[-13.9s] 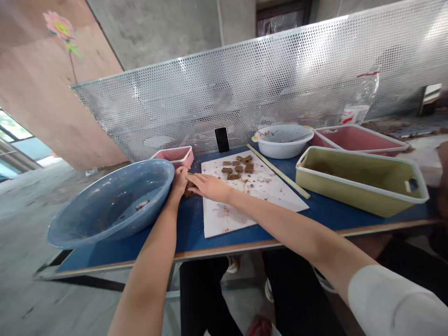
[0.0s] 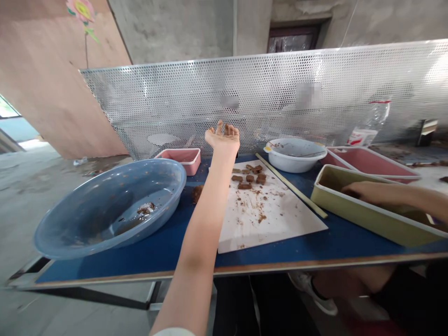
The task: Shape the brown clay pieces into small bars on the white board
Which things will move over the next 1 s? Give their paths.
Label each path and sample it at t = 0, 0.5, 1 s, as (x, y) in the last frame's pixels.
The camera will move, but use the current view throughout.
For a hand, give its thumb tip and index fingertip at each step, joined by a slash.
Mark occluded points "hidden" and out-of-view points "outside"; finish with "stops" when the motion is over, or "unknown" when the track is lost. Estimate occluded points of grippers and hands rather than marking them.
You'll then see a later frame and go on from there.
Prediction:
left hand: (211, 128)/(219, 120) (212, 128)/(219, 119) (230, 128)/(239, 117)

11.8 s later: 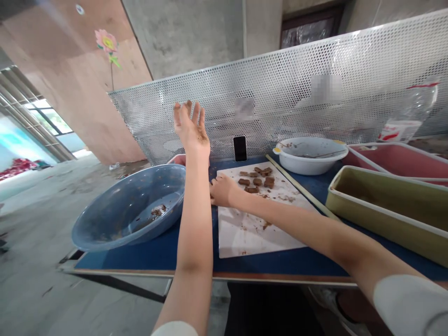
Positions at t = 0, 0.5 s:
left hand: (179, 105)/(177, 98) (210, 129)/(212, 123)

